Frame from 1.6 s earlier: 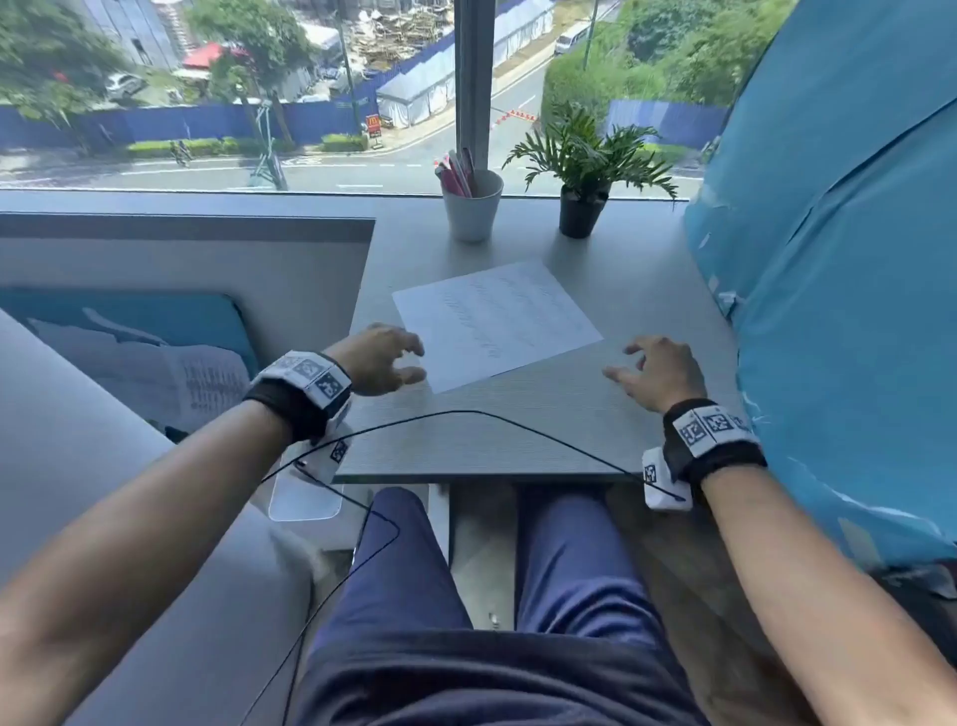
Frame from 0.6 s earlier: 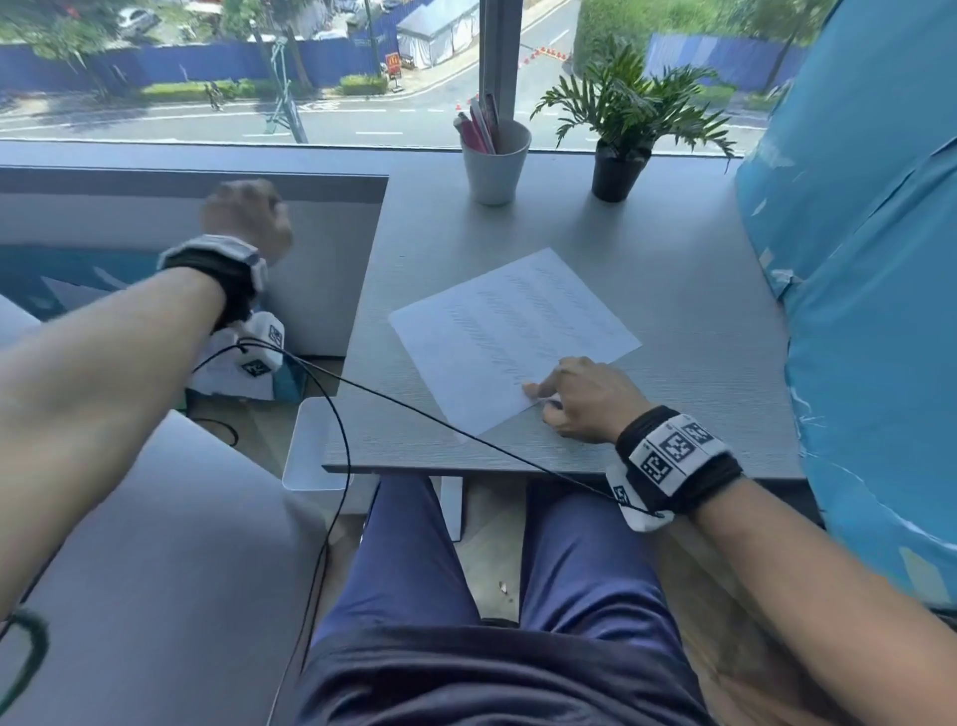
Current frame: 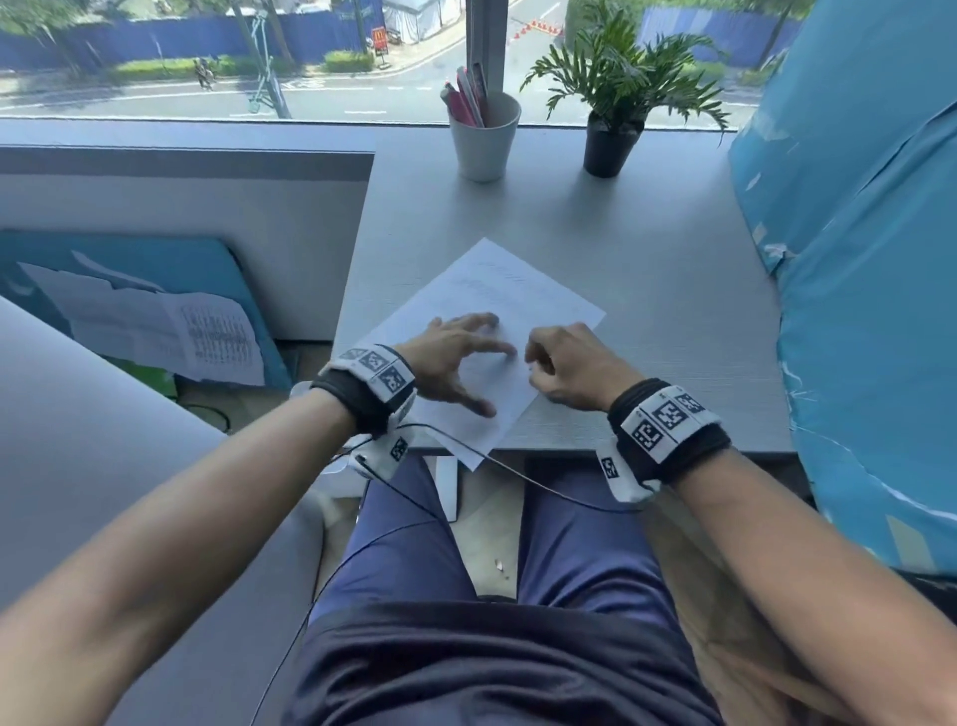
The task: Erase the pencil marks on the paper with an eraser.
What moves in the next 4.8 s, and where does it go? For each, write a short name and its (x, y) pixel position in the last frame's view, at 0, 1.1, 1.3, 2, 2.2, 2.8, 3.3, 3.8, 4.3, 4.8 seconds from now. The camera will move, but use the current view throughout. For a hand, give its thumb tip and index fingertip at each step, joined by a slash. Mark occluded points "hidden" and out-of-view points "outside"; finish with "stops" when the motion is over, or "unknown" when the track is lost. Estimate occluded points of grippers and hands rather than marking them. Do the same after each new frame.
white paper sheet with pencil marks: (478, 341) (443, 287) (443, 287) (461, 330) stops
left hand: (493, 414)/(514, 352) (477, 349)/(457, 284) (478, 358)/(460, 294) (493, 422)/(504, 332) stops

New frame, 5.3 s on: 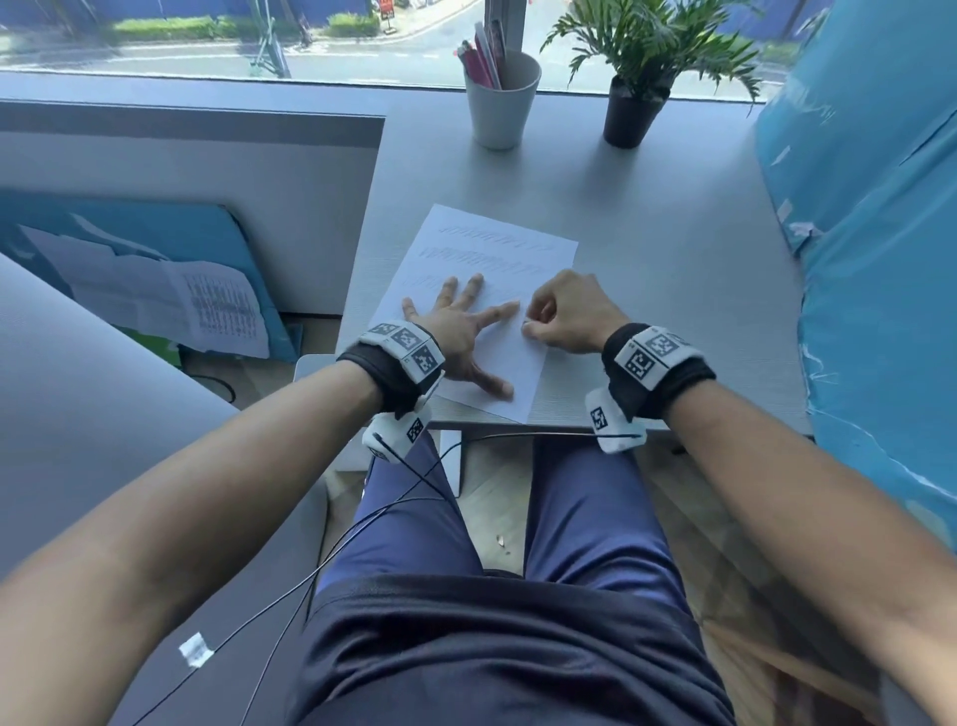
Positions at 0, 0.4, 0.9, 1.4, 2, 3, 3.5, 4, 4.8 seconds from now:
right hand: (528, 326)/(533, 330) (534, 309)/(534, 312) (541, 338)/(544, 341) (524, 360)/(529, 363) (536, 342)/(539, 344) (543, 320)/(546, 322) (540, 328)/(548, 329) (530, 335)/(536, 328) (535, 319)/(540, 322)

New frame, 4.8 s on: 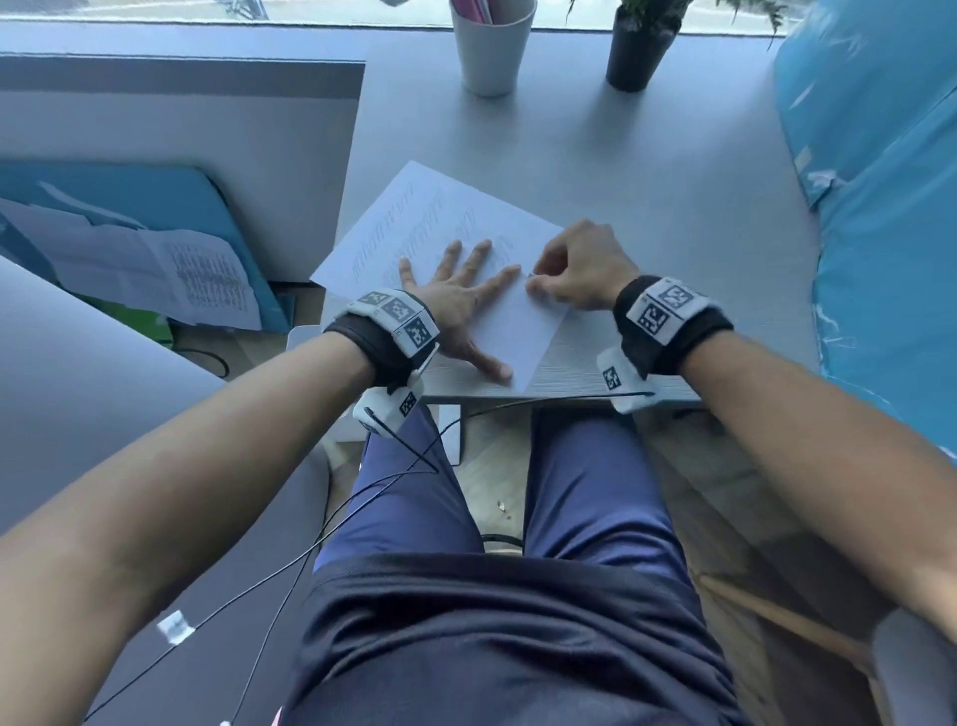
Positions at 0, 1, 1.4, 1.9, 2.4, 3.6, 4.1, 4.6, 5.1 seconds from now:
white paper sheet with pencil marks: (456, 274) (445, 269) (441, 268) (440, 270) (469, 283) (468, 290) stops
small white eraser: hidden (538, 286) (519, 307) (511, 316) (513, 355) hidden hidden hidden hidden
left hand: (513, 383)/(515, 267) (511, 344)/(500, 249) (502, 340)/(524, 267) (504, 341)/(526, 265) (483, 341)/(501, 276) (504, 348)/(508, 243) stops
right hand: (532, 284)/(537, 288) (537, 293)/(541, 289) (522, 304)/(529, 305) (514, 316)/(520, 314) (514, 361)/(517, 355) (503, 294)/(511, 296) (498, 299)/(503, 298) (505, 279)/(510, 281) (502, 269)/(508, 273)

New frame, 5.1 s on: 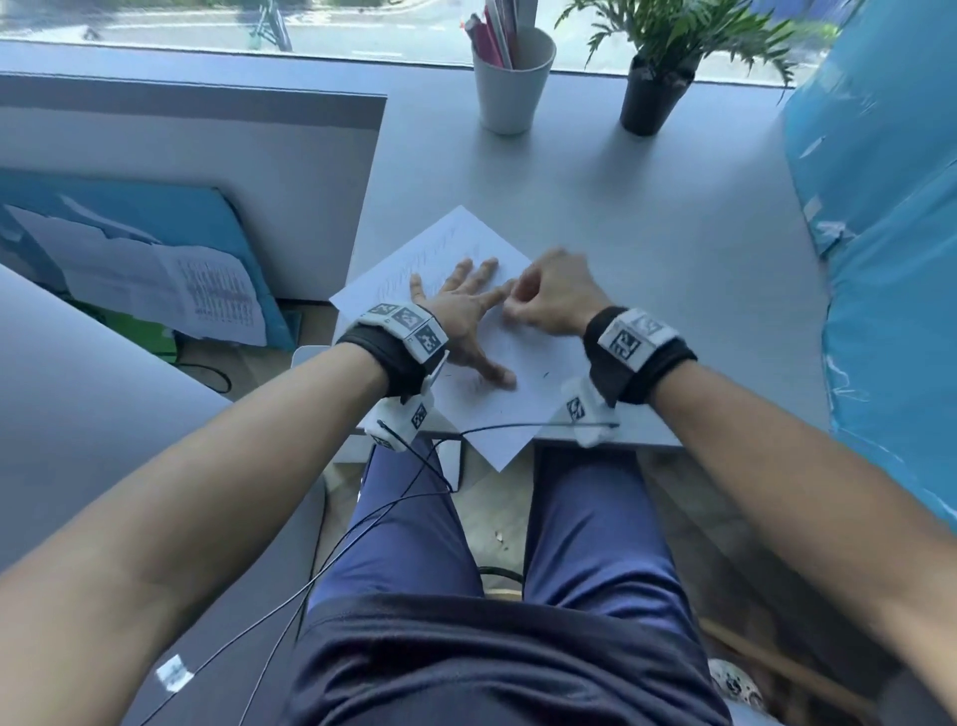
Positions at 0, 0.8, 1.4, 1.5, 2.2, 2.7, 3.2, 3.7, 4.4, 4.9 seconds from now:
left hand: (513, 390)/(514, 280) (509, 392)/(516, 282) (507, 394)/(520, 284) (508, 396)/(519, 285) (510, 394)/(521, 282) (502, 409)/(504, 296) (502, 418)/(507, 296) (507, 414)/(508, 293) (509, 413)/(505, 290) (507, 412)/(495, 284)
right hand: (514, 306)/(519, 310) (517, 318)/(522, 313) (529, 290)/(536, 289) (526, 310)/(532, 306) (522, 331)/(530, 328) (504, 347)/(506, 346) (521, 317)/(528, 315) (511, 326)/(518, 322) (500, 332)/(506, 330) (508, 305)/(516, 304)

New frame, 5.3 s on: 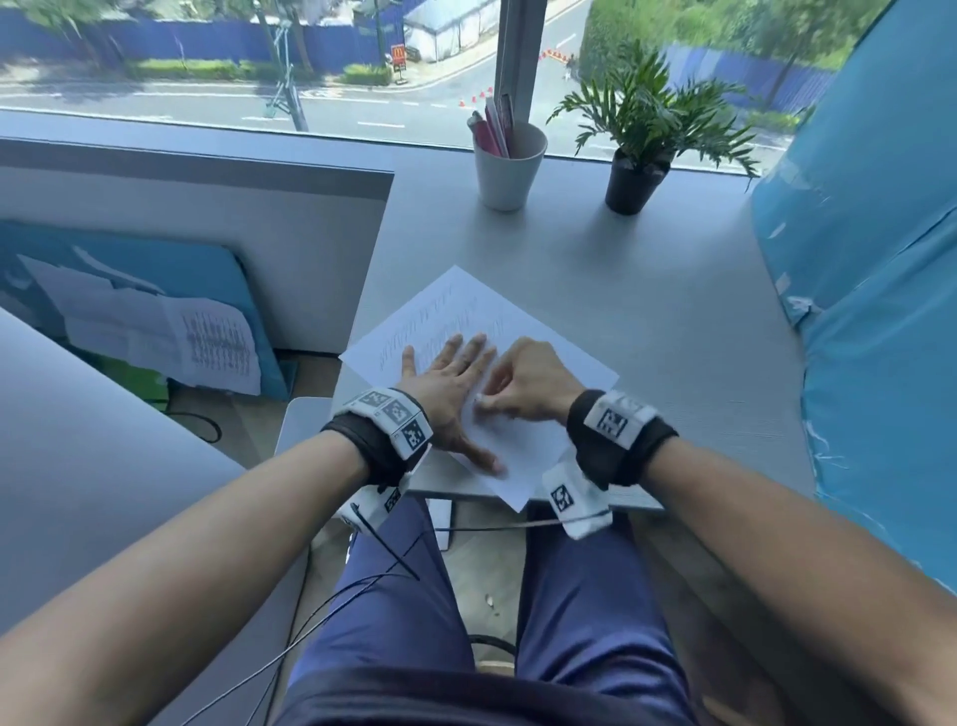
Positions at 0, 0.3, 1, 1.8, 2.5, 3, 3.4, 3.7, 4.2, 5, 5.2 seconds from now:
white paper sheet with pencil marks: (480, 379) (480, 379) (498, 355) (495, 352) stops
left hand: (504, 471)/(492, 344) (506, 471)/(492, 344) (511, 443)/(475, 332) (513, 448)/(477, 332) (513, 453)/(493, 337) (514, 455)/(493, 338) (518, 456)/(492, 338) (516, 454)/(492, 336) (515, 450)/(495, 340) (523, 454)/(531, 383) (526, 453)/(546, 402)
right hand: (487, 407)/(494, 405) (487, 402)/(495, 402) (544, 357)/(545, 355) (487, 389)/(489, 390) (489, 399)/(493, 400) (491, 402)/(497, 401) (503, 389)/(512, 389) (498, 405)/(504, 403) (550, 365)/(559, 362) stops

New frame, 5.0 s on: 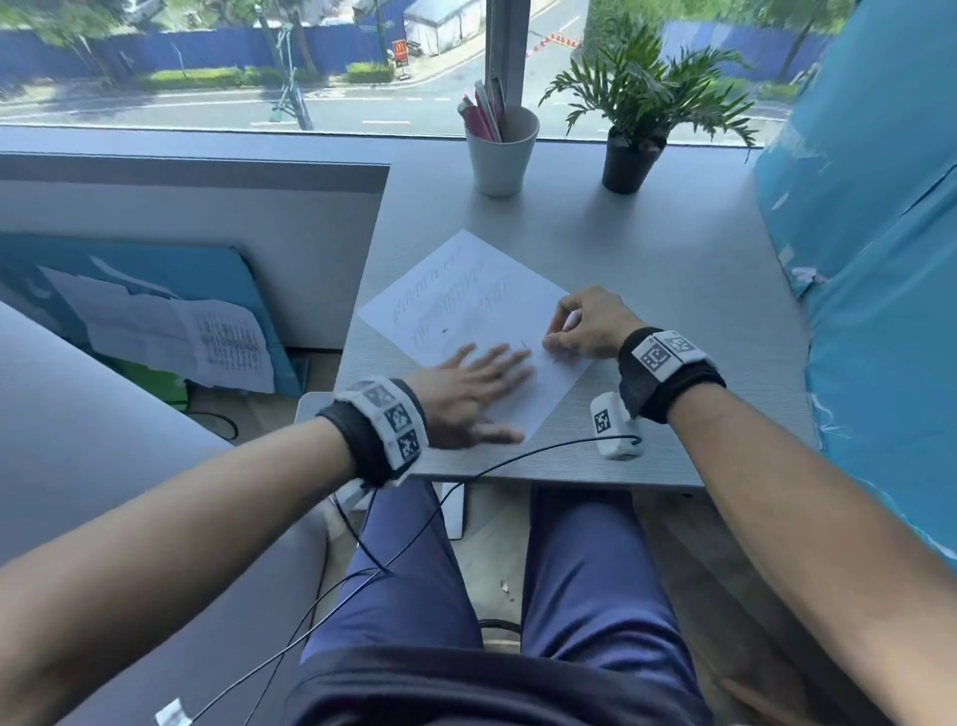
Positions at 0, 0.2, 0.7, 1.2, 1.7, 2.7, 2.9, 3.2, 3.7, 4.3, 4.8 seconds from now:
white paper sheet with pencil marks: (486, 329) (486, 331) (515, 346) (537, 331) stops
left hand: (520, 434)/(528, 365) (524, 434)/(543, 384) (517, 419)/(535, 347) (510, 402)/(515, 317) (509, 388)/(519, 314) stops
right hand: (545, 343)/(556, 339) (547, 345)/(556, 341) (582, 353)/(590, 349) (542, 347)/(541, 346) (524, 357)/(526, 358) (527, 354)/(527, 353) (516, 370)/(519, 368) (529, 340)/(531, 338) (520, 368)/(521, 369) (514, 373)/(515, 374) (517, 339)/(516, 336)

